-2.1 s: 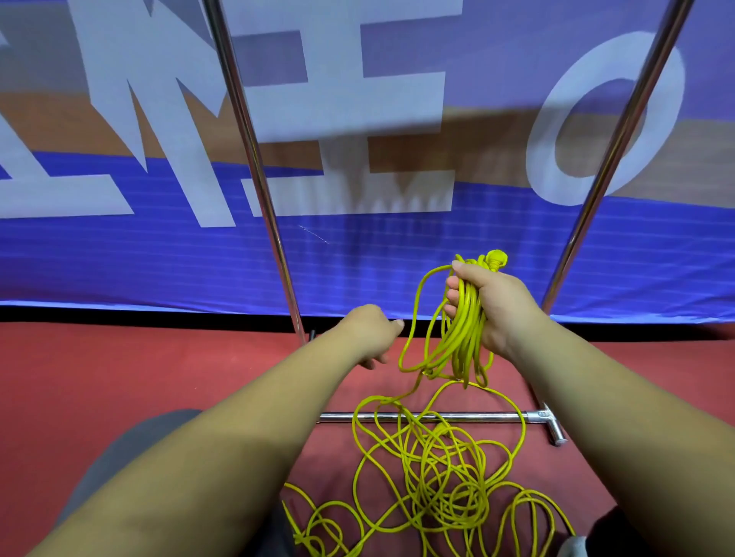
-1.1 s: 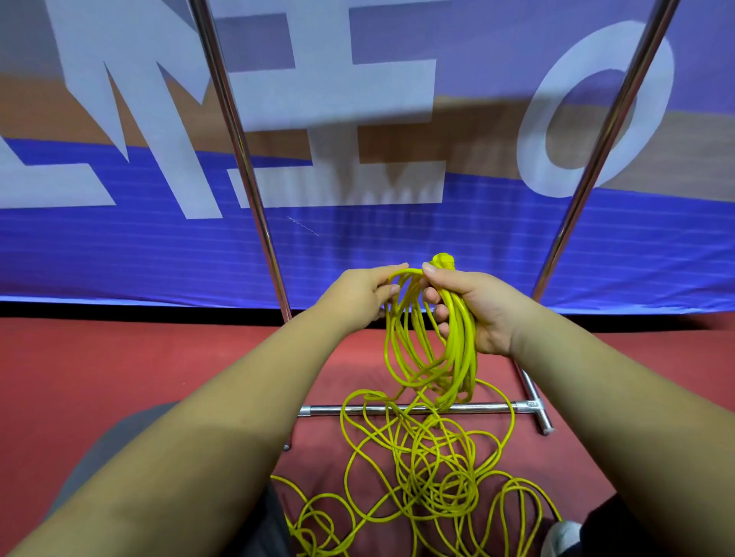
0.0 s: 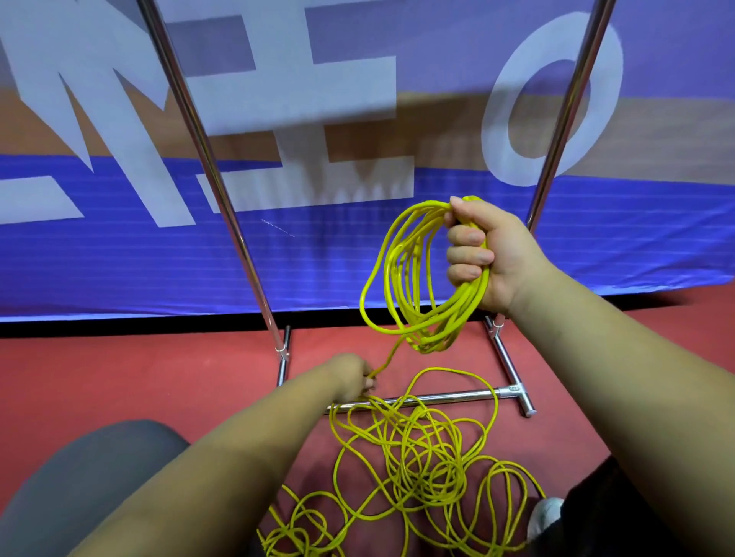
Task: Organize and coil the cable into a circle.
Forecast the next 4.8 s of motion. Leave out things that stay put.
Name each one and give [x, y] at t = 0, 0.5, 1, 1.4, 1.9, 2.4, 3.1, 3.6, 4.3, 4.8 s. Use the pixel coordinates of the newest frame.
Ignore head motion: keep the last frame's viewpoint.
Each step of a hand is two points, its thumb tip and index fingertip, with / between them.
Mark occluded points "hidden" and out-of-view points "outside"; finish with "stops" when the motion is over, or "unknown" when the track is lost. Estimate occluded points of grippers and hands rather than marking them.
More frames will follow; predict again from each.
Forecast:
yellow power cable with plug: [427, 278] [444, 277] [427, 245] [426, 262] [437, 319] [416, 283] [415, 306] [417, 294] [426, 296] [461, 306]
left hand: [371, 381]/[365, 387] [338, 250]/[343, 264] [351, 55]/[351, 90] [316, 196]/[333, 178] [259, 247]/[285, 249] [315, 269]/[310, 279] [341, 276]/[341, 294] [346, 294]/[346, 311] [352, 276]/[339, 283] [345, 259]/[352, 278]
right hand: [451, 201]/[451, 219] [443, 211]/[454, 227] [426, 190]/[444, 210] [418, 194]/[436, 209] [417, 274]/[428, 274] [438, 226]/[430, 240] [409, 262]/[425, 259] [412, 254]/[428, 253] [423, 243]/[438, 246] [436, 260]/[445, 263]

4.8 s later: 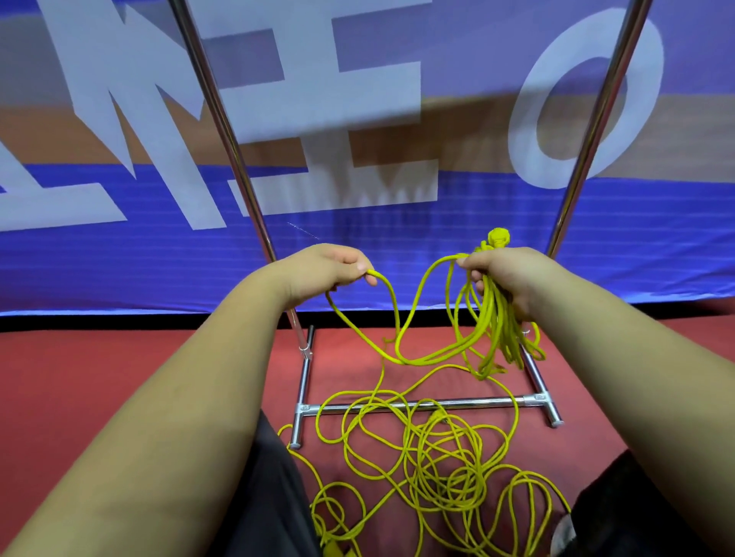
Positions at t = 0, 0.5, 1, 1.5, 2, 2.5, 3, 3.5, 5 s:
yellow power cable with plug: [482, 312] [421, 324] [435, 318] [439, 305] [438, 309] [427, 325] [432, 322] [438, 286] [456, 311]
left hand: [366, 264]/[373, 282] [409, 264]/[408, 275] [411, 326]/[410, 327] [418, 279]/[411, 276] [370, 272]/[378, 259] [395, 258]/[401, 247] [368, 301]/[372, 302] [382, 399]/[399, 398] [385, 230]/[387, 249]
right hand: [458, 265]/[467, 268] [412, 276]/[402, 281] [433, 259]/[426, 267] [426, 251]/[421, 263] [422, 255]/[419, 263] [405, 270]/[410, 279] [418, 250]/[428, 267] [461, 186]/[471, 215] [413, 264]/[432, 272]

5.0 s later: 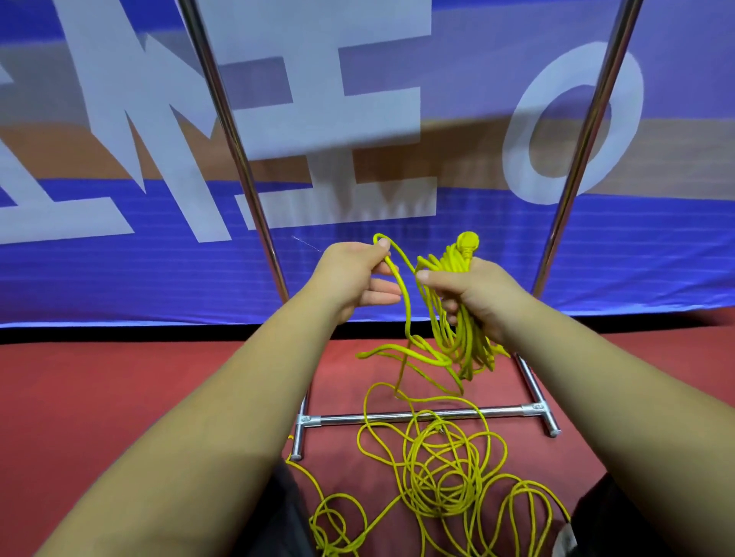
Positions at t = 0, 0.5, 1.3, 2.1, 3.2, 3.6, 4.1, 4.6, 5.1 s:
yellow power cable with plug: [457, 319] [442, 343] [475, 333] [487, 333] [493, 341] [460, 354] [447, 344] [426, 338] [452, 342]
left hand: [389, 242]/[390, 261] [412, 266]/[402, 285] [368, 334]/[354, 339] [387, 290]/[395, 290] [314, 225]/[331, 244] [357, 221]/[372, 241] [352, 348]/[391, 340] [370, 263]/[372, 281] [351, 269]/[361, 269]
right hand: [416, 274]/[434, 282] [408, 305]/[418, 304] [466, 269]/[465, 268] [478, 262]/[478, 260] [476, 260]/[480, 278] [437, 281]/[441, 303] [420, 294]/[421, 295] [398, 304]/[399, 308] [437, 291]/[437, 290]

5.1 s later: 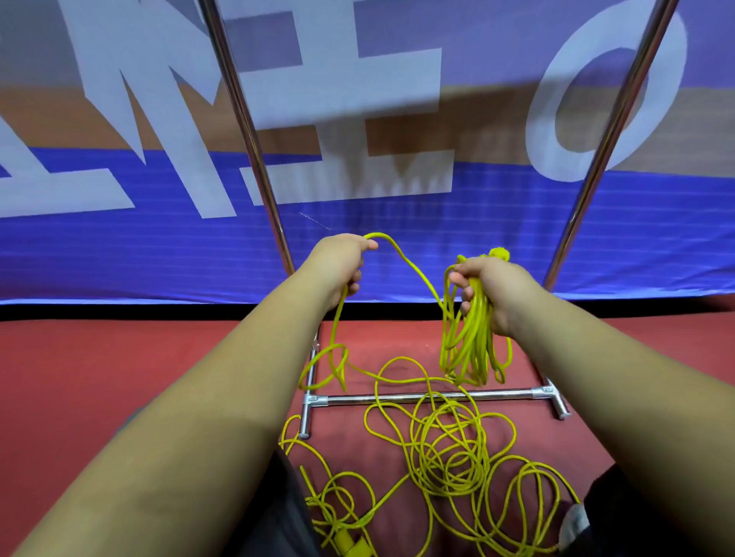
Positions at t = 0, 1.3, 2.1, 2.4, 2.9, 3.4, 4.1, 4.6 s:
yellow power cable with plug: [471, 324] [440, 314] [445, 304] [462, 281] [496, 286] [517, 323] [473, 323] [451, 328]
left hand: [365, 247]/[375, 247] [393, 280]/[399, 255] [404, 292]/[391, 291] [446, 382]/[450, 373] [384, 317]/[377, 335] [347, 274]/[347, 305] [384, 192]/[413, 209] [354, 186]/[385, 183]
right hand: [456, 271]/[456, 270] [423, 255]/[428, 269] [434, 239]/[444, 255] [474, 208]/[476, 226] [498, 216]/[505, 228] [480, 299]/[500, 305] [439, 279]/[450, 287] [431, 291]/[433, 293]

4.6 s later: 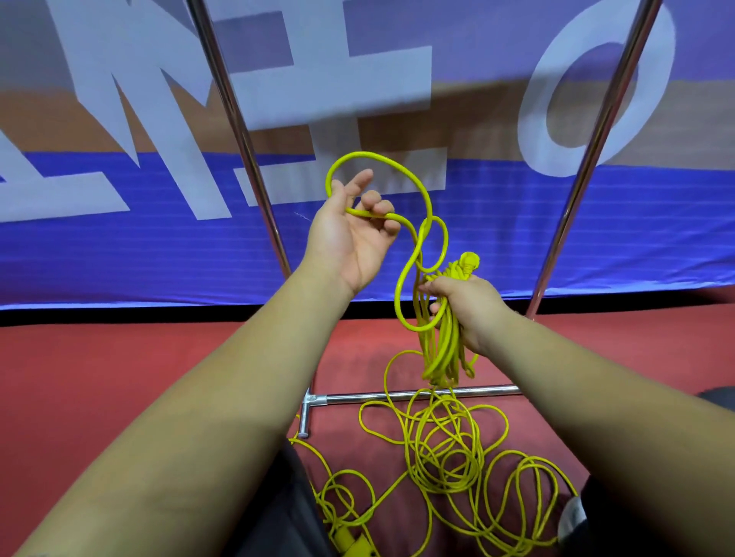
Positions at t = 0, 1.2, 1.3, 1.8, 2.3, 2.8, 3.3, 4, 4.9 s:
yellow power cable with plug: [446, 324] [445, 314] [445, 316] [455, 307] [494, 330] [453, 316] [451, 326] [446, 318] [436, 332]
left hand: [346, 184]/[376, 181] [404, 265]/[400, 254] [404, 287]/[390, 288] [428, 312]/[394, 307] [282, 190]/[302, 186] [328, 277]/[319, 250] [405, 278]/[393, 279] [336, 228]/[357, 231] [382, 183]/[396, 184]
right hand: [425, 287]/[428, 290] [420, 276]/[415, 279] [419, 278]/[416, 279] [423, 270]/[438, 274] [463, 287]/[472, 286] [439, 287]/[441, 294] [425, 289]/[437, 294] [434, 283]/[441, 292] [403, 304]/[436, 303]

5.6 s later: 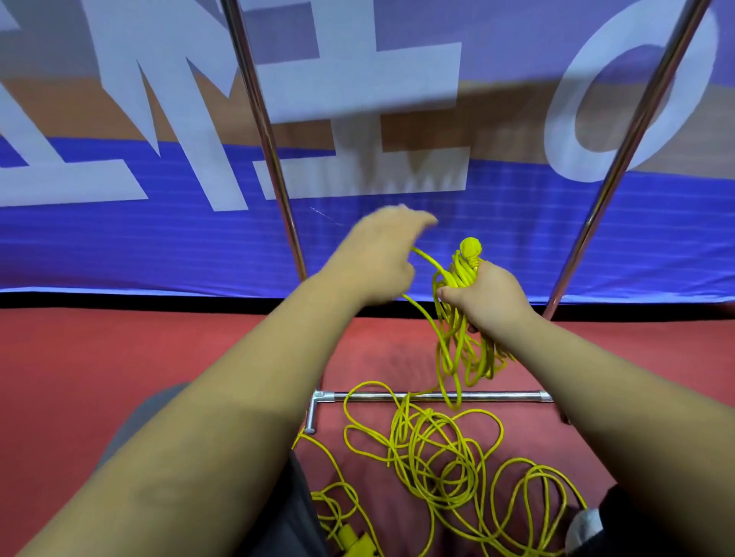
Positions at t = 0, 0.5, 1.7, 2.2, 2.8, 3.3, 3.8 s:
yellow power cable with plug: [464, 326] [461, 327] [461, 321] [495, 317] [468, 285] [485, 292] [496, 300]
left hand: [396, 258]/[423, 218] [416, 204]/[421, 208] [406, 240]/[403, 250] [281, 194]/[297, 199] [418, 322]/[408, 326] [410, 276]/[450, 277] [477, 294]/[454, 329]
right hand: [440, 289]/[464, 292] [433, 300]/[462, 302] [443, 278]/[467, 298] [487, 260]/[498, 279] [484, 226]/[483, 249] [500, 232]/[498, 255] [505, 240]/[501, 258]

